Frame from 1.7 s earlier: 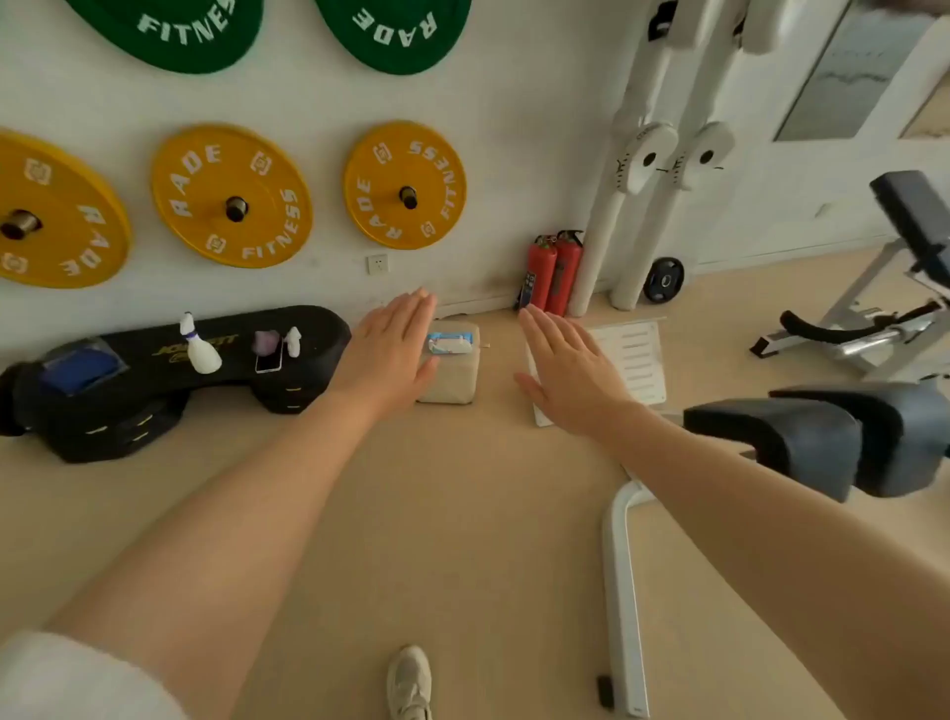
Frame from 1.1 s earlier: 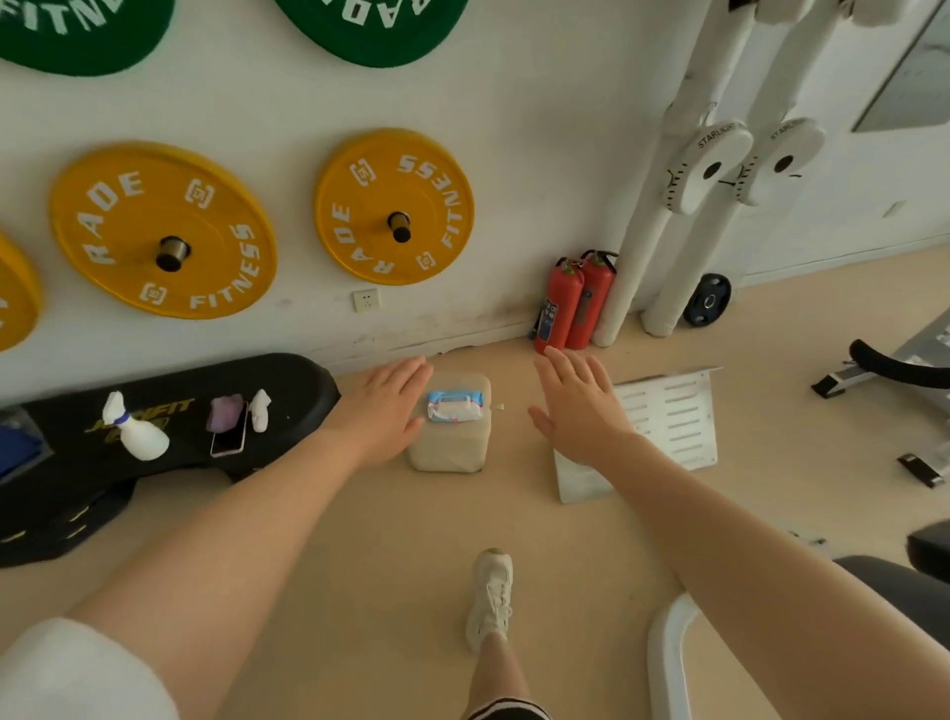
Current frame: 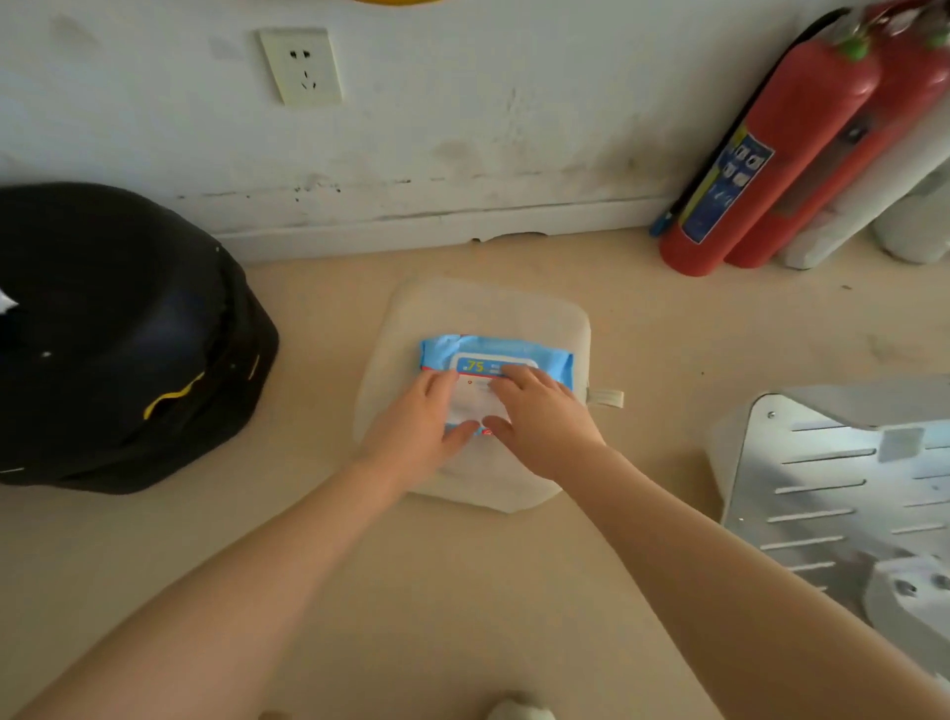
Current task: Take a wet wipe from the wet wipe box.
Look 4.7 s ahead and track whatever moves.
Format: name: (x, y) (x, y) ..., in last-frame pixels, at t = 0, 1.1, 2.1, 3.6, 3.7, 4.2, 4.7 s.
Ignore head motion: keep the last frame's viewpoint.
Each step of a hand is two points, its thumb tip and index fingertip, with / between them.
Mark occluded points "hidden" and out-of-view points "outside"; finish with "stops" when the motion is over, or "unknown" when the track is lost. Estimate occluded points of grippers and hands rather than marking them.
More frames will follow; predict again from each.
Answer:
blue and white wet wipe pack: (494, 380) (493, 393) (499, 385) (506, 389) (506, 391) (496, 405) (496, 405)
white wet wipe: hidden hidden hidden (528, 358) (529, 356) (502, 329) (504, 337)
left hand: (482, 421)/(455, 381) (468, 425)/(455, 408) (461, 364)/(453, 383) (461, 366)/(459, 327) (463, 365)/(483, 341) (510, 340)/(496, 314) (500, 343)/(512, 311)
right hand: (483, 410)/(487, 374) (507, 387)/(498, 371) (490, 376)/(482, 372) (573, 335)/(556, 337) (566, 338)/(553, 341) (520, 333)/(515, 315) (506, 347)/(505, 349)

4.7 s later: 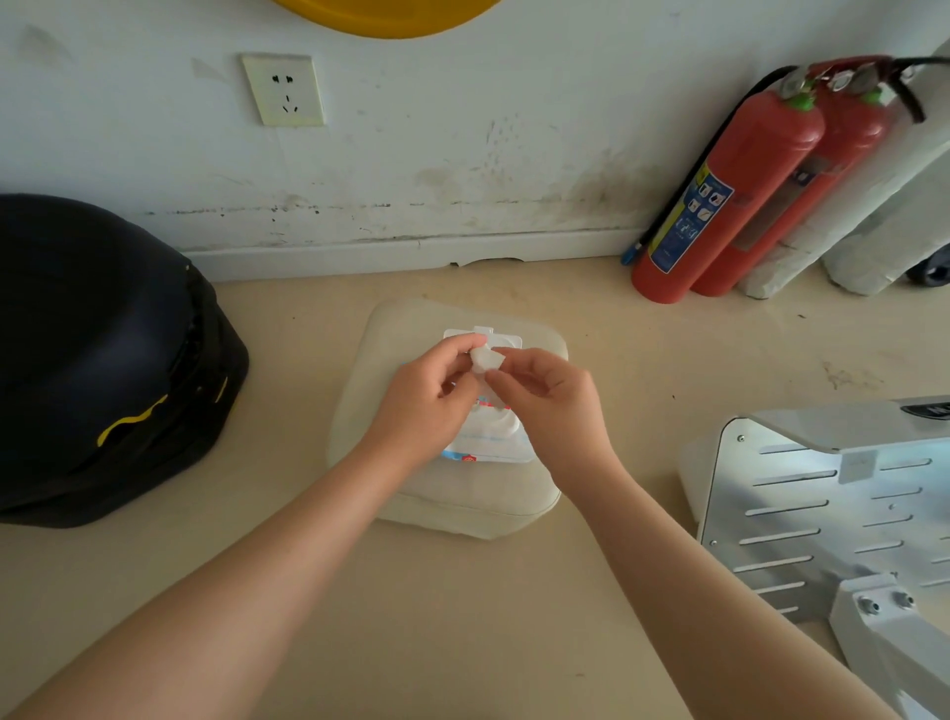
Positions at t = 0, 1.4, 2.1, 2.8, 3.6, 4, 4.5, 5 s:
white wet wipe: (487, 361) (477, 340) (480, 384) (513, 400) (503, 400) (515, 419) (538, 431) (547, 430)
left hand: (483, 367)/(494, 335) (469, 349)/(497, 352) (455, 362)/(456, 372) (445, 382)/(445, 374) (395, 382)/(399, 359) (410, 353)/(423, 342) (475, 389)/(489, 366) (483, 411)/(483, 397)
right hand: (489, 371)/(488, 373) (482, 356)/(481, 345) (513, 378)/(505, 378) (571, 365)/(549, 368) (606, 379)/(598, 369) (583, 374)/(562, 378) (529, 374)/(514, 379) (519, 354)/(505, 338)

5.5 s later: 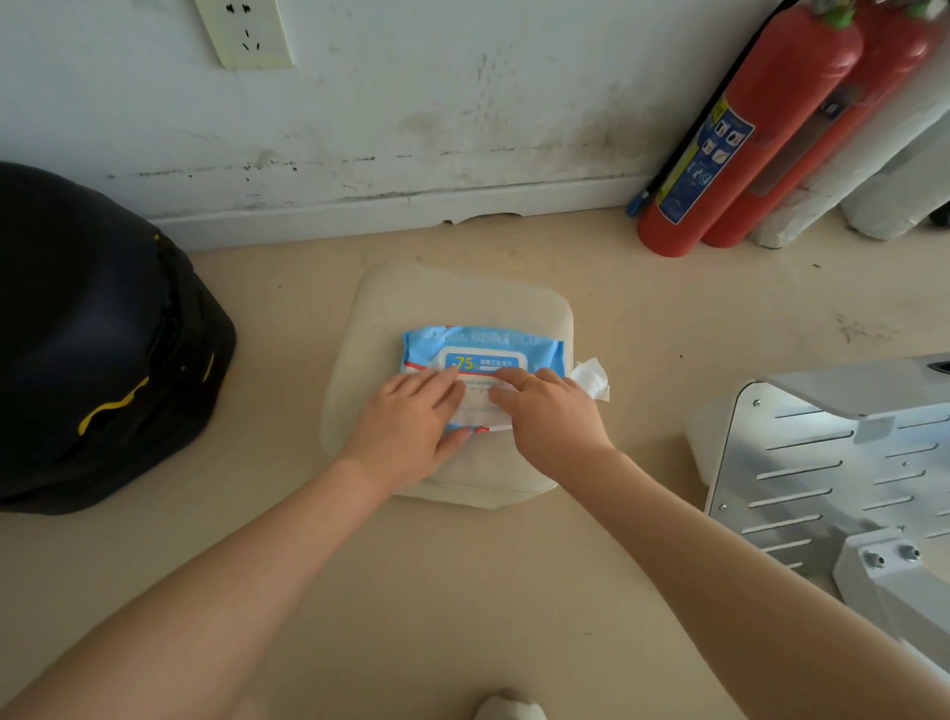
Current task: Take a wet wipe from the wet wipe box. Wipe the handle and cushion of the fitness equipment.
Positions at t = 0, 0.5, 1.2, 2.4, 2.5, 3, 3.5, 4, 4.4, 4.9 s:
white wet wipe: (588, 380) (659, 354) hidden hidden hidden hidden hidden hidden hidden hidden
left hand: (456, 431)/(436, 410) (571, 298)/(570, 328) unknown
right hand: (516, 402)/(491, 388) (676, 275)/(622, 261) unknown

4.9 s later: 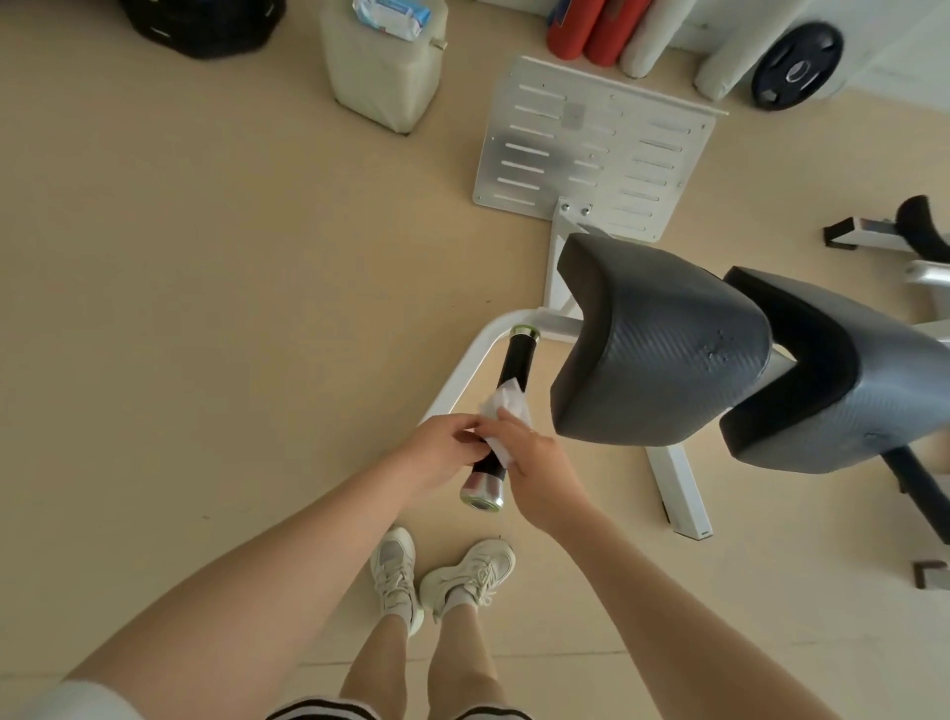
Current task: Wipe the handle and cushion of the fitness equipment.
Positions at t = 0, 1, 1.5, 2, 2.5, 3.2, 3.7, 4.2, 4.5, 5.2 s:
white wet wipe: (506, 407) (527, 396) (505, 452) (528, 369) (519, 358) (557, 430) (770, 325) (689, 222) (625, 208) (627, 236)
left hand: (485, 446)/(499, 428) (486, 447)/(494, 418) (485, 448)/(496, 421) (487, 451)/(492, 414) (470, 438)/(466, 407) (541, 414)/(558, 403) (636, 308)/(612, 289) (622, 259)/(611, 275) (609, 237)/(605, 246) (597, 249)/(599, 244)
right hand: (507, 450)/(469, 423) (518, 400)/(515, 369) (503, 494)/(498, 436) (525, 370)/(506, 355) (528, 385)/(512, 340) (597, 400)/(546, 399) (809, 301)/(778, 297) (712, 194)/(698, 199) (647, 210)/(628, 199) (631, 246)/(618, 245)

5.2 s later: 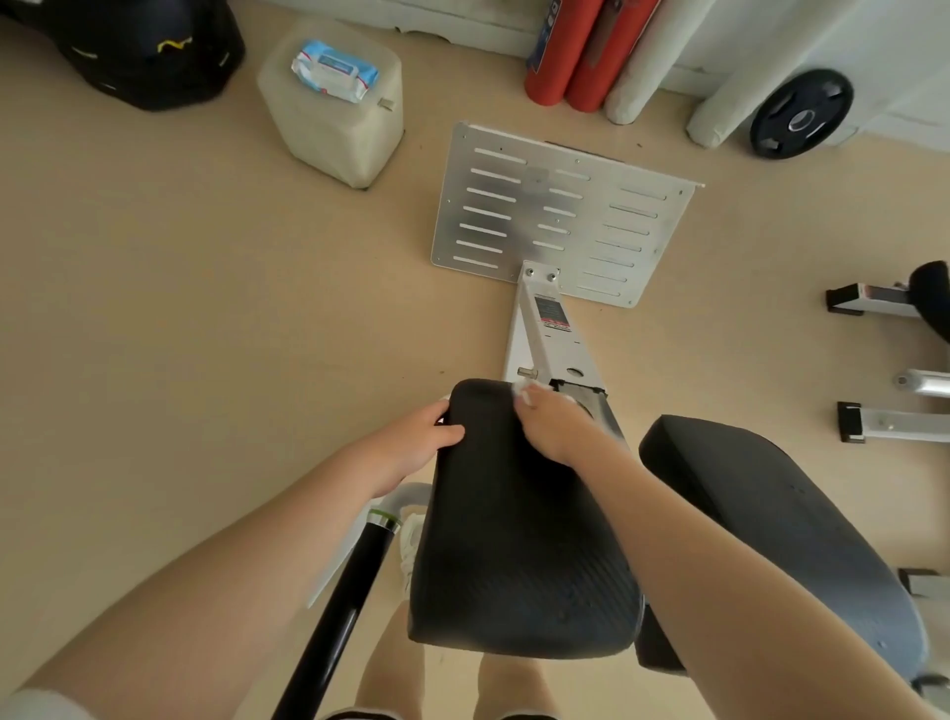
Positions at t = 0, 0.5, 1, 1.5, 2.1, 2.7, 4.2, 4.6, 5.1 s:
white wet wipe: (524, 389) (542, 393) (526, 392) (462, 409) (488, 412) (595, 442) (502, 464) (583, 476) (526, 506)
left hand: (465, 429)/(478, 411) (466, 423)/(476, 410) (465, 419)/(476, 401) (428, 391)/(464, 410) (428, 389)/(459, 412) (451, 414)/(478, 441) (478, 546)/(451, 472) (472, 540)/(444, 479) (469, 546)/(449, 485)
right hand: (523, 407)/(518, 393) (549, 412)/(534, 405) (533, 410)/(522, 387) (434, 444)/(426, 414) (467, 437)/(462, 418) (575, 475)/(565, 446) (465, 515)/(465, 473) (563, 517)/(557, 481) (495, 545)/(504, 479)

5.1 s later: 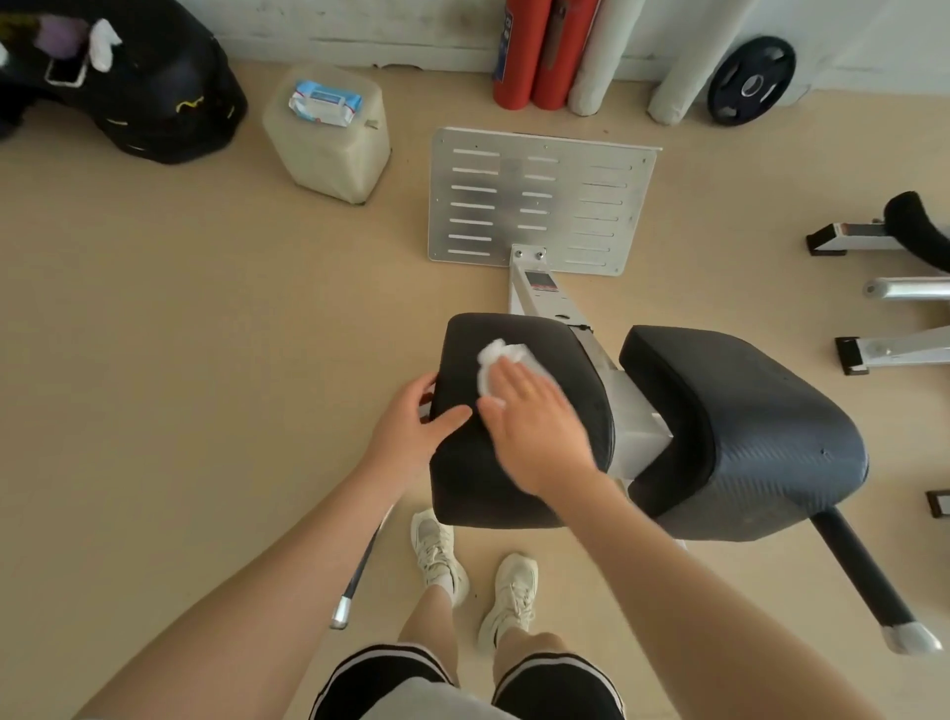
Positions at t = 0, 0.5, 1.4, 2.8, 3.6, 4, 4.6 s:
white wet wipe: (508, 365) (456, 387) (483, 406) (555, 455) (586, 468) (480, 467) (530, 486)
left hand: (468, 404)/(449, 370) (440, 442)/(424, 413) (429, 524)/(447, 431) (412, 438)/(440, 407) (417, 472)/(443, 440) (408, 479)/(448, 450) (416, 485)/(449, 453)
right hand: (485, 390)/(490, 354) (421, 440)/(435, 380) (462, 460)/(468, 401) (501, 472)/(544, 437) (539, 489)/(578, 451) (461, 502)/(468, 465) (479, 502)/(503, 469)

